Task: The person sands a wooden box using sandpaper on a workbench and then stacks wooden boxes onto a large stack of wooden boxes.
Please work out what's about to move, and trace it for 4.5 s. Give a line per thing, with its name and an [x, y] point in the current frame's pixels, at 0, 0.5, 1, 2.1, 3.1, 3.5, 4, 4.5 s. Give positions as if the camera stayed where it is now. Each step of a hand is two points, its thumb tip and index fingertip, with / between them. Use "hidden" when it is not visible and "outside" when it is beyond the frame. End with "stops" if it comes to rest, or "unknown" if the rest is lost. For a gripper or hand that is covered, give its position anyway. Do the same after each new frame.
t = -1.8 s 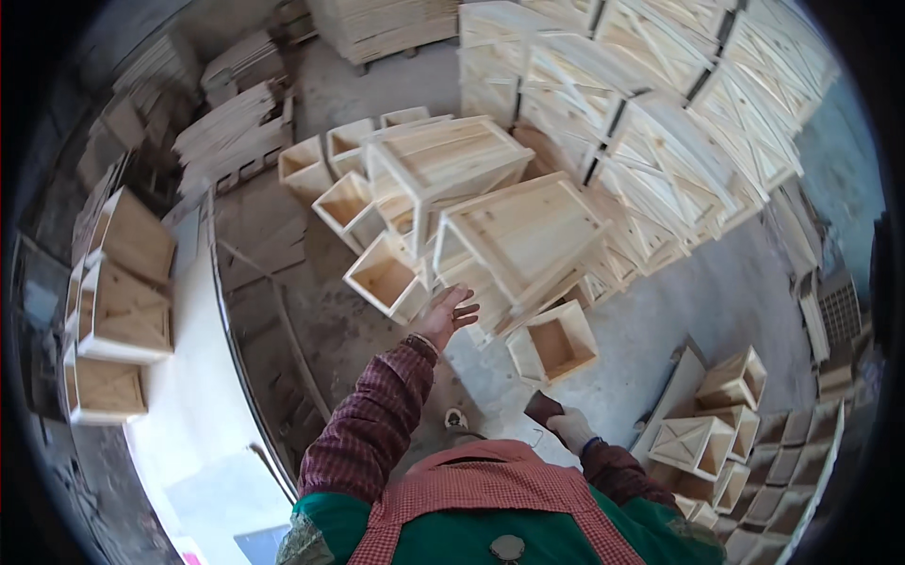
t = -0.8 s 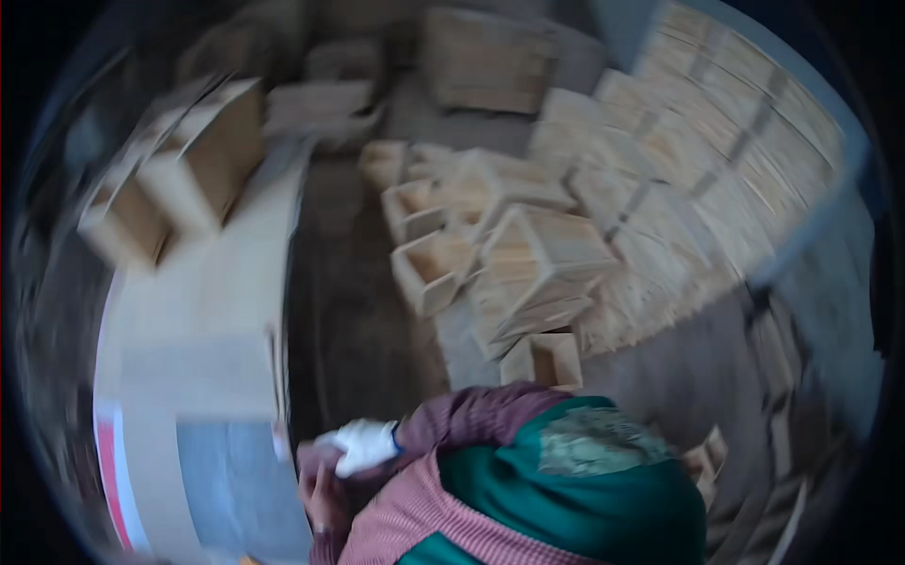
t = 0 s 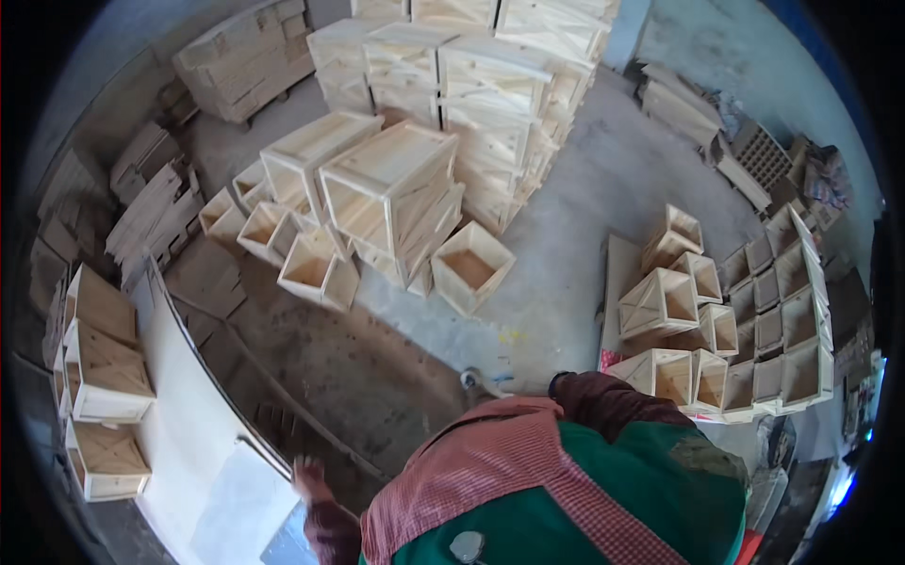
wooden box with cross braces: [389, 181] [389, 181] [378, 188] [412, 148] [444, 189] [511, 96] [609, 40] [583, 13]
left hand: [297, 458]/[301, 461] [338, 278]/[346, 281] [340, 203]/[348, 206] [402, 140]/[410, 136] [386, 225]/[384, 210] [408, 71]/[410, 71] outside outside
right hand: [503, 389]/[498, 386] [558, 326]/[551, 318] [545, 309]/[543, 305] [446, 179]/[464, 158] [519, 115]/[520, 108] [616, 62]/[612, 48] [683, 71]/[677, 61] [641, 26]/[636, 21]

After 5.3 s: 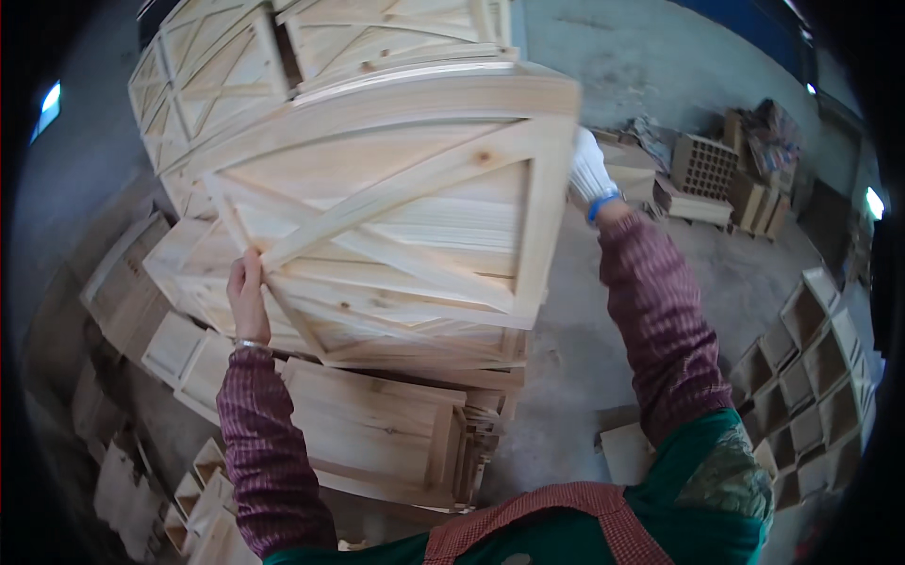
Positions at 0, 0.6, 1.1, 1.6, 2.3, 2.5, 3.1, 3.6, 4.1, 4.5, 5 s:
wooden box with cross braces: [396, 209] [428, 185] [423, 248] [418, 335] stops
wooden box with cross braces: [357, 564] [357, 564] [357, 564] [357, 564] [360, 556] [359, 555] [345, 557] outside outside outside [183, 533]
left hand: [250, 254]/[261, 258] [236, 244]/[241, 233] [176, 302]/[203, 295] outside outside outside outside outside outside outside unknown
right hand: [539, 128]/[547, 114] [494, 232]/[533, 183] [581, 187]/[568, 166] [483, 514]/[464, 513] outside outside outside outside/[378, 564] outside outside/[249, 544] [315, 542]/[243, 461]

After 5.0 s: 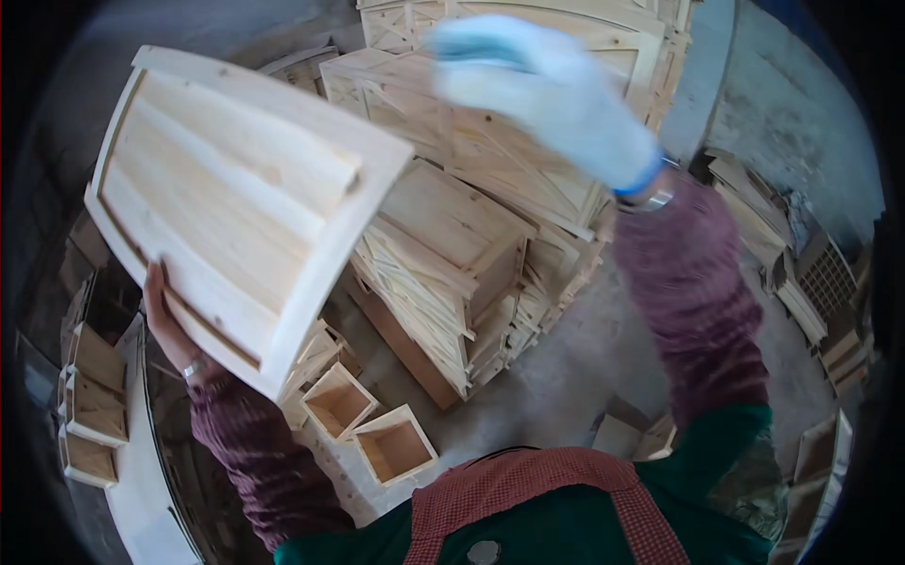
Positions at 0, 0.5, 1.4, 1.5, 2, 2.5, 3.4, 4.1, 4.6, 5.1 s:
wooden box with cross braces: [238, 209] [255, 88] [357, 43] [361, 42] [356, 50] [360, 50] [373, 48] hidden hidden hidden
left hand: [156, 265]/[176, 245] [168, 121]/[171, 117] [292, 2]/[291, 9] [299, 3]/[298, 10] outside/[313, 5] outside/[311, 5] outside [295, 353]/[300, 364] [384, 535]/[386, 543] outside
right hand: [450, 84]/[437, 45] [783, 287]/[779, 258] [715, 369]/[720, 350] [706, 354]/[712, 334] [654, 285]/[662, 258] [658, 291]/[667, 261] [655, 279]/[661, 257] [631, 323]/[633, 302] [445, 460]/[447, 453] [377, 466]/[390, 462]

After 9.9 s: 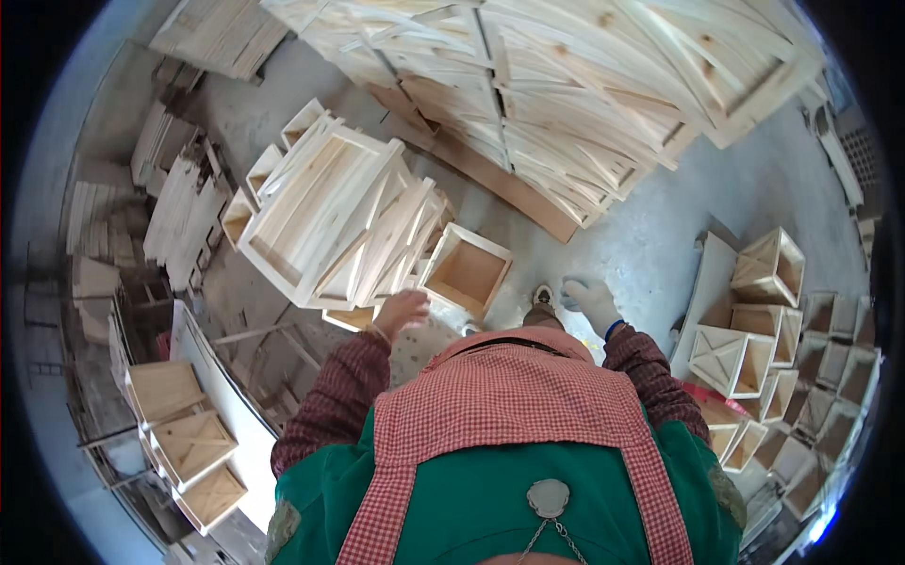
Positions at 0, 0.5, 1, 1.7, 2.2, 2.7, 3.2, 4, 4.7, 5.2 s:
wooden box with cross braces: [465, 271] [465, 271] [465, 271] [465, 271] [465, 271] [484, 258] [506, 290] [396, 181] [251, 10] outside
left hand: [422, 294]/[426, 295] [397, 348]/[403, 351] [426, 308]/[430, 312] [454, 359]/[461, 363] [448, 425]/[447, 423] [454, 433]/[453, 432] [437, 360]/[441, 360] [213, 260]/[224, 228] [156, 166]/[167, 145] [206, 1]/outside
right hand: [570, 283]/[563, 283] [521, 308]/[519, 305] [570, 298]/[565, 299] [543, 292]/[543, 295] [463, 321]/[472, 316] [482, 300]/[489, 297] [545, 305]/[555, 306] [547, 400]/[555, 328] outside unknown

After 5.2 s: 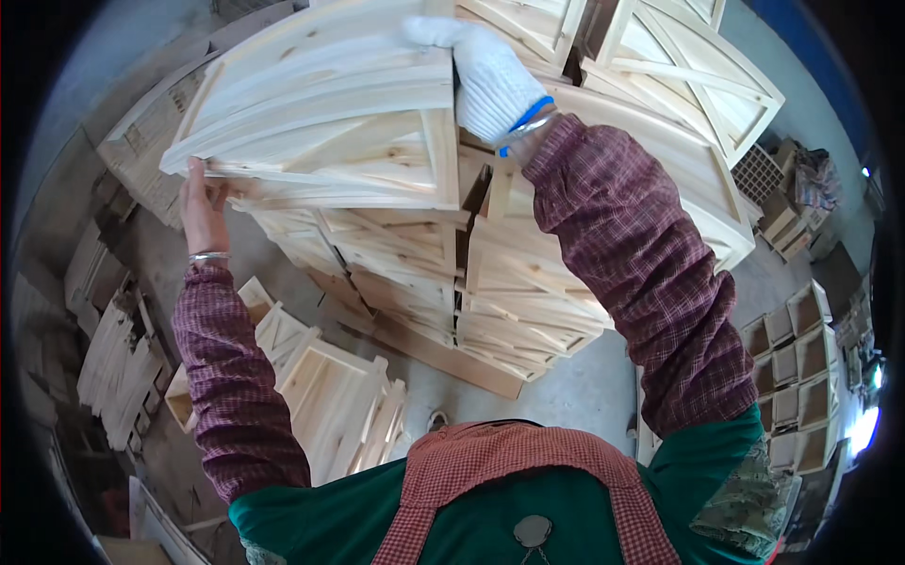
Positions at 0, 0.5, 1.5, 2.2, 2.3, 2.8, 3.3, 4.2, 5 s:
wooden box with cross braces: [682, 78] [682, 78] [682, 78] [676, 66] [681, 66] hidden hidden [743, 51] [743, 51]
wooden box with cross braces: [325, 113] [379, 112] [390, 111] [375, 111] stops
wooden box with cross braces: [328, 407] [328, 407] [328, 407] [328, 407] [328, 407] [328, 407] [328, 407] [179, 362] outside
left hand: [188, 164]/[203, 165] [279, 125]/[285, 137] [293, 158]/[281, 156] [280, 293]/[276, 293] [301, 307]/[294, 308] [286, 443]/[282, 445] [307, 520]/[290, 512] [154, 532]/[148, 494] unknown
right hand: [408, 30]/[395, 36] [458, 51]/[454, 57] [806, 154]/[803, 147] [734, 118]/[731, 116] [738, 122]/[733, 117] [813, 211]/[800, 190] [470, 386]/[462, 371] [294, 318]/[307, 278] unknown

